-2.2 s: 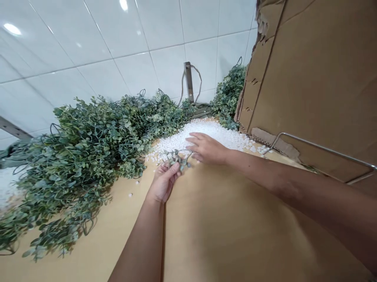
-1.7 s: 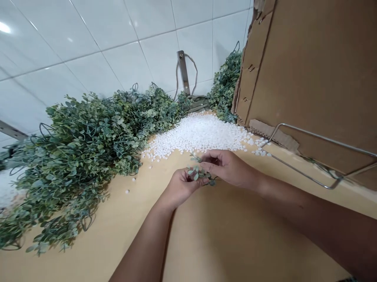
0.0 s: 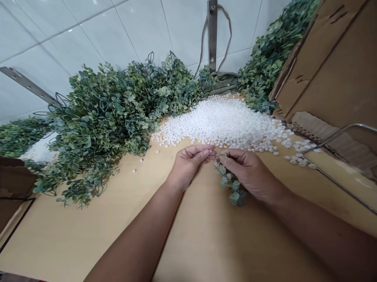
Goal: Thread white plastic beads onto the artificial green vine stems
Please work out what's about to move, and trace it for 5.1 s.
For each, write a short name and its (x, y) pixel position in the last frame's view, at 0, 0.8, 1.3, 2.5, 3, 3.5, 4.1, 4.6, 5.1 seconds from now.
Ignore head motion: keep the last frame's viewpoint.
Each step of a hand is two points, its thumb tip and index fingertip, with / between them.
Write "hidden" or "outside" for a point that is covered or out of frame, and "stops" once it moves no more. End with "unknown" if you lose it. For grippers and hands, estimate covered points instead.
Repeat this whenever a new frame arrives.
left hand: (215, 152)/(214, 149) (215, 152)/(215, 149) (221, 154)/(218, 151) (223, 155)/(219, 153) (220, 157)/(218, 154) (223, 159)/(218, 157) (224, 157)/(218, 156) (223, 154)/(218, 154) (235, 174)/(223, 176)
right hand: (216, 159)/(218, 168) (218, 160)/(218, 169) (220, 160)/(220, 168) (220, 160)/(220, 167) (218, 161)/(218, 167) (218, 162)/(218, 170) (219, 161)/(220, 169) (218, 159)/(220, 166) (222, 151)/(222, 157)

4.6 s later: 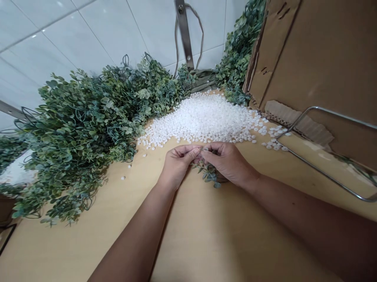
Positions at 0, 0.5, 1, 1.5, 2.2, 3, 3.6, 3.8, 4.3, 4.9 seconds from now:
artificial green vine sprig: (209, 168) (213, 171) (215, 176) (210, 173) (212, 176) (213, 174) (212, 172) (212, 172) (212, 172) (213, 166)
left hand: (203, 149)/(200, 149) (217, 166)/(207, 169) (202, 154)/(199, 153) (204, 152)/(199, 150) (176, 143)/(180, 140) (198, 150)/(196, 147) (199, 152)/(197, 148) (199, 152)/(197, 148) (201, 154)/(199, 150) (197, 147)/(197, 144)
right hand: (200, 154)/(203, 160) (202, 146)/(203, 152) (198, 158)/(201, 154) (195, 156)/(193, 161) (196, 158)/(199, 169) (197, 159)/(197, 166) (200, 156)/(203, 163) (200, 156)/(204, 162) (202, 157)/(205, 164) (201, 149)/(202, 154)

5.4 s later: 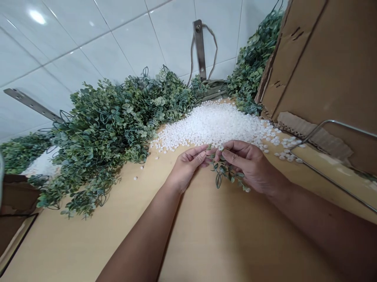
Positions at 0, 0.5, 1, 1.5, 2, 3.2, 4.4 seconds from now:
artificial green vine sprig: (226, 170) (222, 175) (218, 176) (220, 174) (215, 184) (222, 187) (220, 187)
left hand: (211, 154)/(210, 148) (209, 154)/(205, 156) (216, 156)/(214, 158) (172, 152)/(176, 150) (212, 156)/(210, 150) (215, 161)/(212, 157) (216, 163)/(213, 161)
right hand: (219, 153)/(220, 155) (225, 150)/(231, 168) (210, 163)/(208, 166) (215, 155)/(224, 168) (209, 164)/(218, 175) (212, 167)/(222, 175) (210, 165)/(223, 176)

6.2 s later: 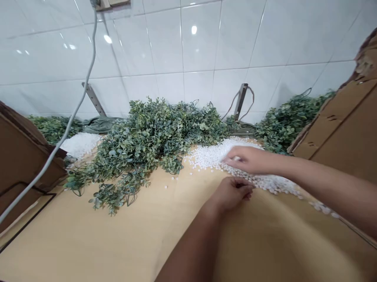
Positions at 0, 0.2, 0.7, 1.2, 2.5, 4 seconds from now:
artificial green vine sprig: hidden (197, 137) (215, 117) (262, 186) (288, 208) (278, 221)
left hand: (256, 189)/(255, 192) (255, 187)/(254, 193) (255, 181)/(251, 183) (250, 176)/(248, 176) (217, 171)/(218, 168) (256, 195)/(249, 190)
right hand: (215, 156)/(212, 156) (197, 143)/(197, 141) (225, 119)/(223, 116) (274, 176)/(272, 179) (271, 178)/(269, 188) (253, 194)/(252, 196)

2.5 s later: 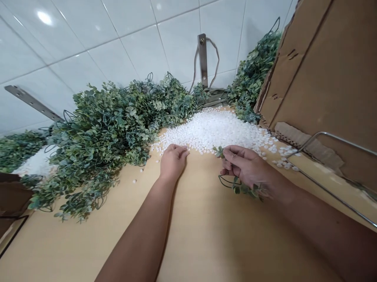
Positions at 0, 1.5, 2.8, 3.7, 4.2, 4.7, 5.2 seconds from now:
artificial green vine sprig: (239, 179) (230, 193) (228, 193) (226, 193) stops
left hand: (185, 151)/(187, 147) (209, 172)/(206, 167) (209, 170)/(206, 166) (211, 172)/(208, 169) (209, 169)/(208, 166) (211, 170)/(208, 166) (214, 171)/(210, 168)
right hand: (221, 151)/(224, 160) (208, 171)/(210, 172) (208, 168)/(211, 169) (211, 170)/(210, 170) (210, 171)/(212, 172) (209, 170)/(213, 172) (209, 172)/(212, 175)

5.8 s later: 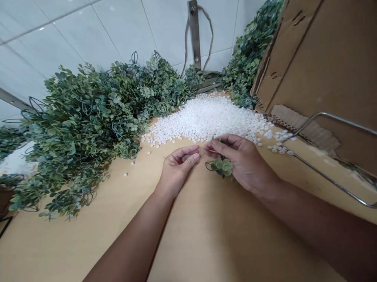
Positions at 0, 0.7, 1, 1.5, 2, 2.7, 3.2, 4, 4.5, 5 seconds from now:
artificial green vine sprig: (221, 165) (202, 174) (200, 181) (212, 187) (213, 188) (218, 187) (219, 187) (223, 190) stops
white plastic bead: hidden (228, 166) (198, 159) (213, 169) (207, 176) (217, 182) (222, 185) (231, 184) stops
left hand: (204, 156)/(200, 150) (208, 156)/(204, 160) (216, 159)/(210, 166) (222, 171)/(212, 181) (157, 149)/(161, 147) (198, 156)/(196, 152) (205, 161)/(199, 155) (202, 161)/(198, 157) stops
right hand: (210, 142)/(213, 146) (230, 122)/(225, 138) (203, 149)/(206, 149) (203, 163)/(204, 164) (200, 164)/(210, 173) (201, 160)/(202, 168) stops

